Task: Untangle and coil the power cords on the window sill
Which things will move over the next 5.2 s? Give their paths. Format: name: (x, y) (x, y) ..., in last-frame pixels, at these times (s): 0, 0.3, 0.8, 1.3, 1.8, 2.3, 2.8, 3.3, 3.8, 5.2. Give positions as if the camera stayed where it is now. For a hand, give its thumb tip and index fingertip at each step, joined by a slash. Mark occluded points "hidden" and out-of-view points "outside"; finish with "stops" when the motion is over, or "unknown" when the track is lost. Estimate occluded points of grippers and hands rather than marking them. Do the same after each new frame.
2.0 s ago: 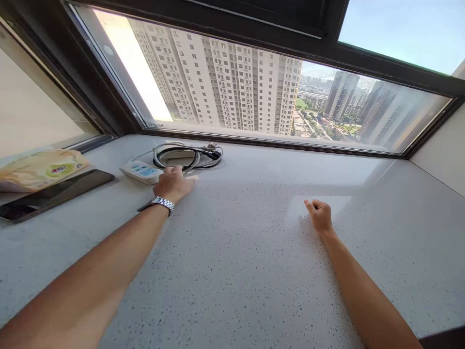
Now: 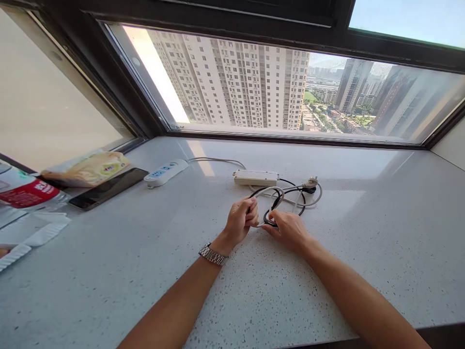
white power strip with grey cord: (262, 194) (258, 198) (268, 201) (265, 203) (270, 204) (272, 207) (269, 214) (272, 210) stops
left hand: (259, 198)/(250, 212) (246, 192)/(230, 206) (263, 202)/(249, 220) (258, 189)/(243, 207) (264, 196)/(249, 213) (274, 204)/(263, 219) (280, 209)/(272, 218) (274, 204)/(275, 213) (255, 191)/(251, 207) (266, 195)/(262, 205)
right hand: (263, 226)/(269, 222) (278, 231)/(290, 235) (280, 230)/(282, 223) (276, 242)/(286, 244) (294, 235)/(302, 241) (287, 242)/(303, 247) (295, 275)/(311, 258) (285, 235)/(299, 240) (289, 237)/(298, 243) (301, 226)/(305, 239)

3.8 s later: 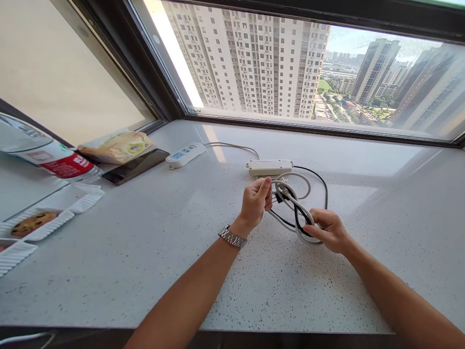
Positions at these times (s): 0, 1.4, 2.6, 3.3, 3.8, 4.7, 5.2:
white power strip with grey cord: (283, 196) (286, 197) (294, 208) (283, 215) (279, 221) (275, 260) (276, 238)
left hand: (272, 178)/(266, 194) (281, 183)/(275, 193) (267, 188)/(265, 203) (269, 187)/(259, 200) (267, 177)/(252, 196) (282, 209)/(290, 191) (291, 169)/(295, 174)
right hand: (304, 227)/(312, 233) (316, 217)/(320, 231) (332, 196)/(328, 194) (306, 243)/(322, 237) (330, 189)/(339, 185) (330, 308)/(345, 291) (332, 286)/(358, 279)

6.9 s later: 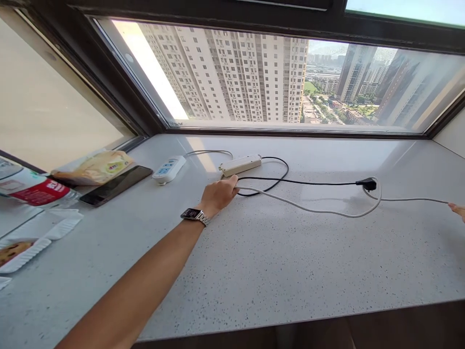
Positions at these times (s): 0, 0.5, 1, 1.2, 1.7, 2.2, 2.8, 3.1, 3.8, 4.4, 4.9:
cream power strip with black cord: (240, 166) (236, 165) (236, 167) (235, 168) (239, 161) (245, 152) (247, 153) (247, 154) (247, 154) (247, 154) (252, 156)
white power strip with grey cord: (283, 201) (289, 200) (277, 197) (278, 198) (285, 181) (286, 166) (301, 174) stops
left hand: (235, 185)/(233, 185) (232, 193)/(233, 177) (238, 196)/(243, 179) (239, 198)/(244, 184) (245, 183)/(244, 186) (247, 169)/(240, 163) (265, 194)/(276, 191) (247, 185)/(259, 205) (269, 190)/(269, 206) (276, 210)/(283, 213) (255, 200)/(262, 200)

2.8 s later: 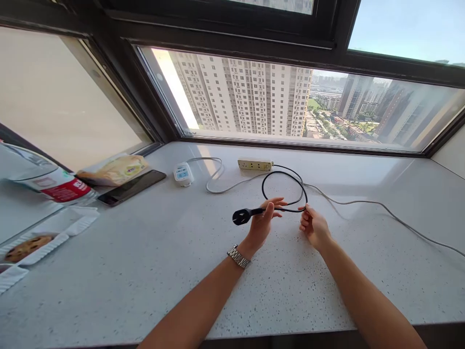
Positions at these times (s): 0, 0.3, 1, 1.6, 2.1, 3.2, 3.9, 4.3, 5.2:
cream power strip with black cord: (255, 165) (254, 166) (255, 166) (255, 166) (259, 168) (296, 187) stops
left hand: (271, 203)/(280, 202) (255, 194)/(264, 214) (275, 200)/(273, 216) (280, 220)/(287, 223) (262, 208)/(268, 209) (234, 181)/(235, 171) (252, 251)/(261, 240) (238, 197)/(234, 215) (277, 194)/(272, 204)
right hand: (305, 202)/(300, 210) (301, 212)/(308, 226) (299, 217)/(297, 234) (306, 218)/(302, 212) (302, 208)/(299, 209) (306, 204)/(313, 218) (321, 197)/(324, 213) (316, 198)/(320, 214) (302, 209)/(298, 217)

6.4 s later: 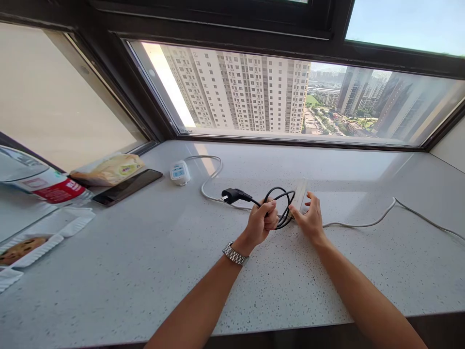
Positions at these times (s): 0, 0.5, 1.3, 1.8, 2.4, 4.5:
cream power strip with black cord: (299, 198) (298, 196) (305, 202) (310, 191) (337, 181) (383, 180)
white power strip with grey cord: (327, 225) (327, 225) (327, 225) (327, 225) (277, 214) (278, 234)
left hand: (278, 203)/(265, 214) (264, 194)/(263, 207) (279, 188)/(277, 194) (290, 199)/(294, 200) (271, 210)/(274, 209) (292, 226)/(290, 227)
right hand: (291, 205)/(305, 193) (275, 219)/(283, 197) (311, 200)/(303, 198) (296, 195)/(296, 193) (317, 193)/(313, 190) (349, 139)/(349, 164)

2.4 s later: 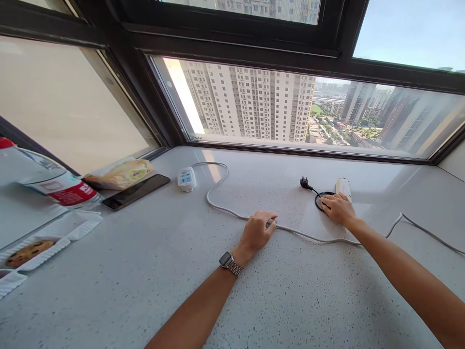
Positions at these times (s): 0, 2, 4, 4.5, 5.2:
cream power strip with black cord: (343, 192) (398, 195) stops
white power strip with grey cord: (283, 229) (286, 250) (290, 268) (305, 267) (293, 267)
left hand: (275, 221)/(278, 219) (296, 239)/(294, 239) unknown
right hand: (323, 204)/(318, 201) (357, 154)/(358, 179) (267, 236)/(276, 251) (274, 234)/(285, 251) (262, 264)/(250, 267)

